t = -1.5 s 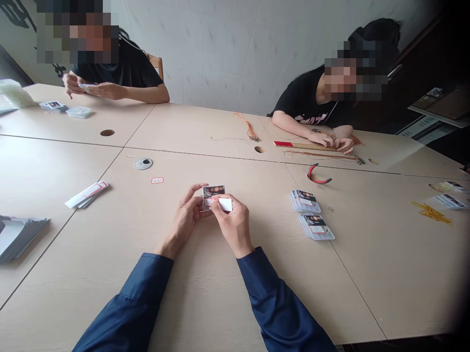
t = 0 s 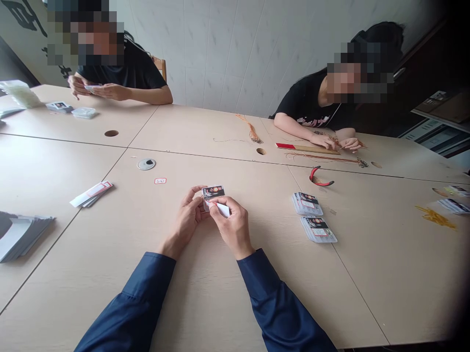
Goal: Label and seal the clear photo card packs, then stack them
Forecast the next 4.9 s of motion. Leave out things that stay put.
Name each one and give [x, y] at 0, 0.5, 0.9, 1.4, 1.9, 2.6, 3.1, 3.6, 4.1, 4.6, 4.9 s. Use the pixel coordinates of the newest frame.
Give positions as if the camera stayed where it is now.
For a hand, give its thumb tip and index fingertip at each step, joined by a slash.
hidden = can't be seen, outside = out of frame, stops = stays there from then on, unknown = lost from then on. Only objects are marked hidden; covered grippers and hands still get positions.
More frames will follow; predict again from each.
left hand: [208, 195]/[208, 189] [209, 195]/[209, 187] [209, 195]/[210, 187] [209, 196]/[210, 187] [208, 200]/[211, 187] [211, 202]/[211, 187] [214, 201]/[211, 187] [210, 201]/[211, 187] [217, 204]/[212, 188] stops

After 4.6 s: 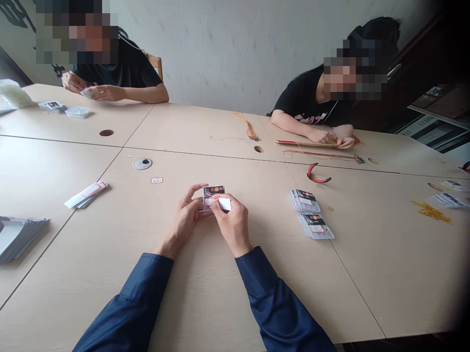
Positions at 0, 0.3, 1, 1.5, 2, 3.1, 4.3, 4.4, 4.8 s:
white label backing strip: [222, 203] [223, 203] [223, 204] [212, 204] [208, 204] [244, 190] stops

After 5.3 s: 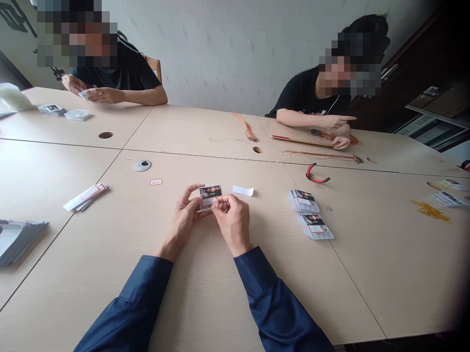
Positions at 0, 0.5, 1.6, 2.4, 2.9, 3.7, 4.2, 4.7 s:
left hand: [205, 196]/[204, 186] [205, 195]/[204, 186] [213, 202]/[206, 187] [207, 201]/[204, 186] [211, 198]/[205, 187] [199, 194]/[203, 185] [204, 201]/[202, 185] [205, 200]/[202, 185]

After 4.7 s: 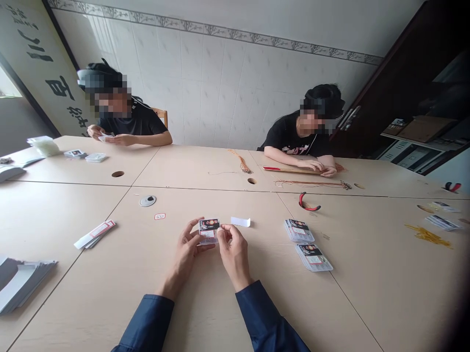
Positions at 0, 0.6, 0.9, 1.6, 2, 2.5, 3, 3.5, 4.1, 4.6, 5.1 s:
left hand: [206, 233]/[203, 218] [207, 235]/[204, 217] [207, 234]/[205, 217] [211, 236]/[206, 216] [210, 236]/[206, 217] [210, 235]/[206, 217] [207, 233]/[205, 217] [206, 230]/[205, 219] [204, 228]/[205, 222] [203, 227]/[207, 227] [207, 229]/[210, 228]

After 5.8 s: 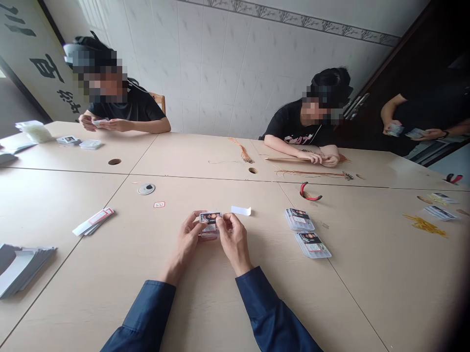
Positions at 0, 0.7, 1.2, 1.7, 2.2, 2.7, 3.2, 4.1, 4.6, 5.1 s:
left hand: [209, 221]/[208, 214] [214, 222]/[207, 210] [210, 224]/[208, 208] [209, 220]/[207, 209] [202, 216]/[204, 210] [212, 228]/[206, 209] [213, 224]/[203, 206] [214, 225]/[205, 204] stops
right hand: [218, 217]/[219, 224] [215, 223]/[216, 220] [217, 221]/[216, 220] [216, 221]/[215, 221] [220, 218]/[220, 212] [224, 217]/[219, 208] [215, 222]/[216, 224] stops

